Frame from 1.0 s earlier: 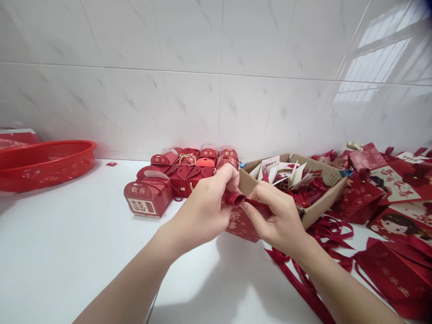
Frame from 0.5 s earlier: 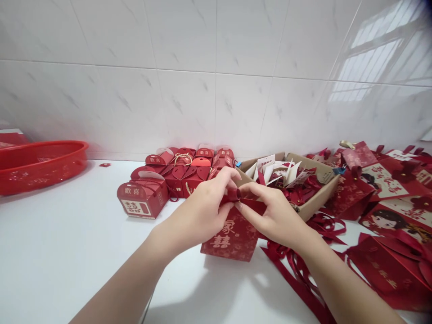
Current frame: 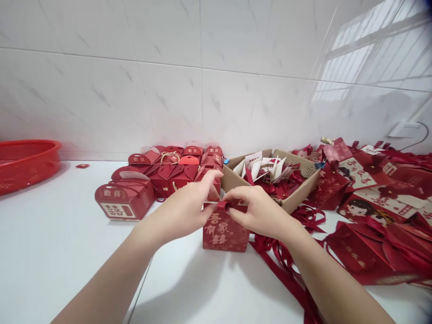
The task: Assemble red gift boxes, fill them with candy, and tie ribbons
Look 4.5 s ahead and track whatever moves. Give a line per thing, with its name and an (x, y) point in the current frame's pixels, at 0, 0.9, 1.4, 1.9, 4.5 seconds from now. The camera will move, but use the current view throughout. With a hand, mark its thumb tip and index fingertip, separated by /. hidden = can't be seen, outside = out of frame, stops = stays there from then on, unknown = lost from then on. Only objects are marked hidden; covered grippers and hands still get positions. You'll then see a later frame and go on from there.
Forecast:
left hand: (214, 205)/(226, 182) (213, 203)/(229, 182) (216, 206)/(230, 186) (218, 206)/(225, 170) (169, 219)/(179, 178)
right hand: (235, 210)/(221, 209) (229, 207)/(225, 207) (238, 208)/(227, 209) (237, 216)/(233, 220) (353, 149)/(347, 138)

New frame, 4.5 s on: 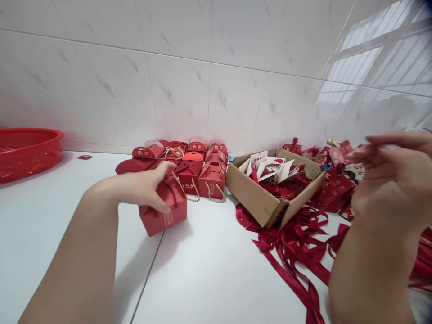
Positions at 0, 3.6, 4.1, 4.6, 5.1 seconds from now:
red cube gift box with cord handle: (164, 206) hidden hidden hidden (207, 215)
open cardboard box of cards: (275, 187) (267, 163) stops
right hand: (374, 153)/(370, 141) (259, 173)/(260, 169) (277, 186)/(267, 178) (262, 222)/(258, 219) (262, 223)/(260, 215)

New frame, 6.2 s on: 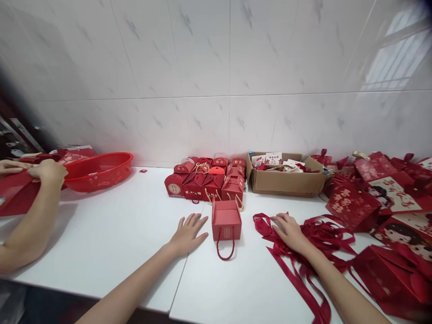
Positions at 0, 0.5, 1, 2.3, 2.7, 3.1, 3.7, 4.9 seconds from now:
red candy box with cream double-happiness label: hidden hidden hidden (237, 219) (241, 219) (238, 220) (241, 222) (243, 226)
left hand: (208, 233)/(209, 218) (202, 217)/(204, 215) (213, 218)/(219, 210) (238, 221)/(244, 199) (233, 229)/(240, 206) (222, 232)/(243, 206) (222, 226)/(242, 209) (230, 246)/(241, 215)
right hand: (275, 224)/(271, 219) (271, 233)/(271, 223) (275, 209)/(277, 192) (243, 201)/(244, 203) (254, 206)/(245, 212) (256, 218)/(242, 211) (261, 226)/(243, 212) (261, 223)/(244, 211)

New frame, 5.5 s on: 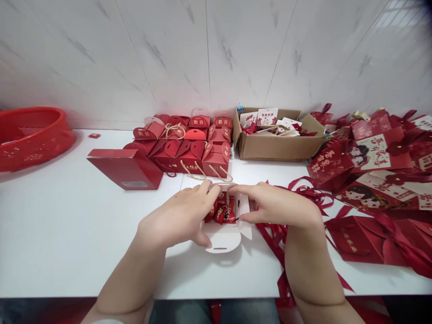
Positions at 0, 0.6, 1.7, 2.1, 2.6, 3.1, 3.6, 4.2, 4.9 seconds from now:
red candy box with cream double-happiness label: (223, 217) (224, 216) (222, 212) (222, 214) (216, 214) (221, 238) (226, 240) (215, 227) (213, 211)
red wrapped candy: hidden hidden hidden hidden hidden hidden hidden (230, 195) (221, 179)
left hand: (207, 242)/(214, 204) (208, 246)/(219, 203) (207, 243)/(222, 191) (209, 246)/(221, 190) (213, 240)/(204, 207) (211, 230)/(208, 220) (204, 234)/(208, 227) (197, 219)/(199, 215) (192, 178)/(201, 189)
right hand: (244, 217)/(224, 192) (246, 217)/(227, 192) (247, 217)/(225, 188) (250, 214)/(230, 189) (245, 217)/(241, 227) (235, 250)/(222, 233) (238, 242)/(232, 233) (244, 202)/(227, 188) (245, 181)/(220, 191)

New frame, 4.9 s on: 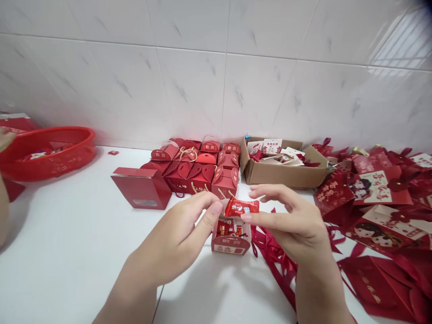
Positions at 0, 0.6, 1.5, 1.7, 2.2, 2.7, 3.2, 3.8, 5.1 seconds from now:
red wrapped candy: (242, 208) (238, 204) (244, 197) (246, 199) (242, 204) (249, 208) (252, 213) (256, 224) (254, 223)
left hand: (217, 205)/(221, 216) (234, 202)/(217, 214) (225, 189)/(225, 212) (231, 197)/(230, 214) (227, 197)/(225, 214) (234, 206)/(241, 198) (231, 222)/(241, 219) (229, 231)/(240, 239) (227, 230)/(235, 244)
right hand: (264, 212)/(243, 220) (247, 225)/(250, 182) (240, 214)/(249, 202) (240, 217)/(250, 205) (254, 206)/(247, 209) (259, 203)/(253, 219) (251, 222)/(252, 206) (256, 231)/(262, 214) (260, 231)/(268, 211)

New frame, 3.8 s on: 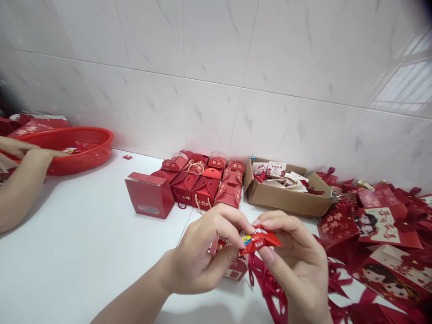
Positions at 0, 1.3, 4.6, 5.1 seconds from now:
red candy box with cream double-happiness label: (232, 261) (232, 261) (231, 245) (231, 247)
left hand: (233, 244)/(244, 251) (231, 243)/(239, 255) (226, 241)/(224, 235) (224, 248)/(217, 243)

